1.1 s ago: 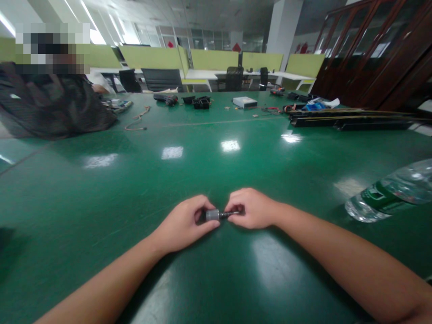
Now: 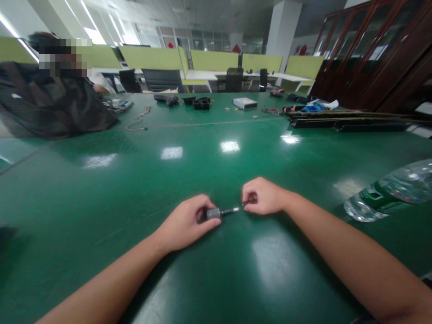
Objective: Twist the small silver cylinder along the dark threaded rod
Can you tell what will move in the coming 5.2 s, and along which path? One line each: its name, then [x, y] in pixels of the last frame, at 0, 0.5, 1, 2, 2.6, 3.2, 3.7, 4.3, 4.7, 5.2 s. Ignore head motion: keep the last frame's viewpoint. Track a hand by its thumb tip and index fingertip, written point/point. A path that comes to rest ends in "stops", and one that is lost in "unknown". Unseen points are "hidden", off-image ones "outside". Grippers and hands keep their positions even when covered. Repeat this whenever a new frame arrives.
small dark end piece: [249, 202] [240, 207] [235, 210] [234, 212] [237, 213] [240, 212] [250, 207] [237, 211] stops
right hand: [247, 208]/[247, 207] [236, 217]/[230, 211] [227, 219]/[225, 216] [227, 221]/[225, 217] [230, 221]/[230, 218] [234, 220]/[234, 218] [248, 215]/[248, 212] [231, 219]/[227, 216] stops

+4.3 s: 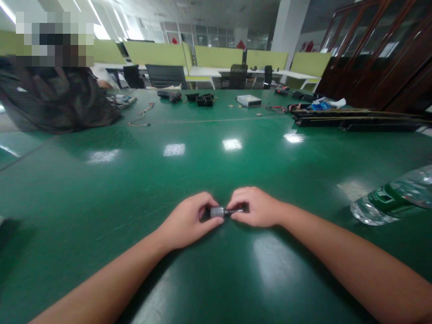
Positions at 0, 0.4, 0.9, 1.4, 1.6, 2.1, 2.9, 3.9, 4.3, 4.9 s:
right hand: [234, 218]/[229, 215] [231, 218]/[228, 214] [231, 218]/[228, 216] [234, 218]/[232, 216] [234, 218]/[233, 216] [234, 219]/[235, 215] [239, 216]/[241, 212] [231, 219]/[228, 213] [232, 218]/[232, 216] [233, 220]/[234, 216]

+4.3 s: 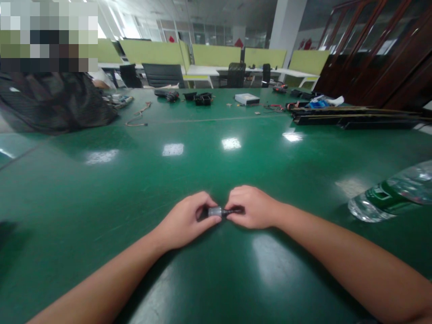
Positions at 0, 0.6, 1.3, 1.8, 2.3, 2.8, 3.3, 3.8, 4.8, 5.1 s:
small dark end piece: [235, 211] [237, 210] [250, 203] [238, 209] [235, 209] [236, 210] [239, 210] [241, 210] [250, 203] [234, 211]
right hand: [230, 217]/[230, 215] [231, 219]/[232, 215] [248, 210]/[249, 207] [231, 218]/[227, 215] [227, 218]/[224, 214] [230, 217]/[229, 215] [232, 217]/[232, 215] [234, 217]/[236, 215] [248, 210]/[247, 209] [228, 220]/[228, 215]

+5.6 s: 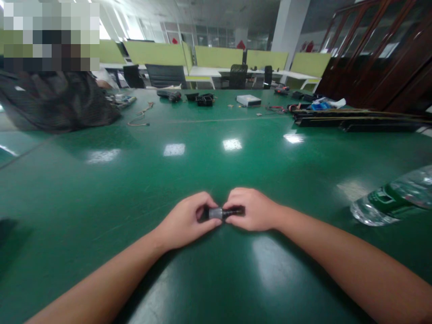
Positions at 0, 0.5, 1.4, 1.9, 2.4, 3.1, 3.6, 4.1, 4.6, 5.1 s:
small dark end piece: [235, 212] [235, 212] [234, 210] [235, 210] [236, 211] [241, 210] [251, 204] [235, 212] stops
right hand: [228, 221]/[224, 215] [228, 219]/[225, 216] [228, 216]/[226, 214] [228, 218]/[226, 215] [231, 217]/[229, 216] [235, 218]/[236, 216] [248, 212]/[247, 211] [228, 220]/[228, 216] [229, 222]/[225, 210] [228, 219]/[227, 216]

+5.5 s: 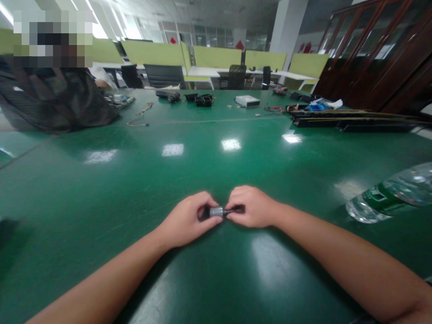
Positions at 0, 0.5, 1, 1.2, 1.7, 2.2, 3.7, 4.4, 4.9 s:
small dark end piece: [236, 210] [238, 210] [240, 209] [242, 209] [250, 201] [239, 207] [237, 207] [248, 202] [240, 207]
right hand: [229, 218]/[228, 215] [231, 218]/[231, 215] [233, 217]/[233, 215] [235, 216]/[235, 214] [246, 209]/[246, 207] [231, 217]/[232, 213] [230, 215]/[227, 213] [244, 210]/[243, 208] [232, 218]/[229, 213]

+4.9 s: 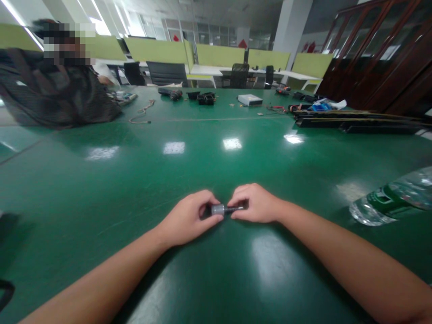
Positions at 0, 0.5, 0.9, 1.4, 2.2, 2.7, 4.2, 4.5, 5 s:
small dark end piece: [241, 206] [239, 206] [237, 209] [240, 209] [245, 206] [252, 198] [237, 209] [238, 209] [244, 208]
right hand: [233, 217]/[230, 212] [233, 214]/[227, 212] [230, 216]/[228, 215] [235, 216]/[233, 214] [240, 214]/[239, 213] [250, 206]/[247, 204] [230, 216]/[229, 215] [232, 216]/[231, 215] [236, 216]/[236, 214]

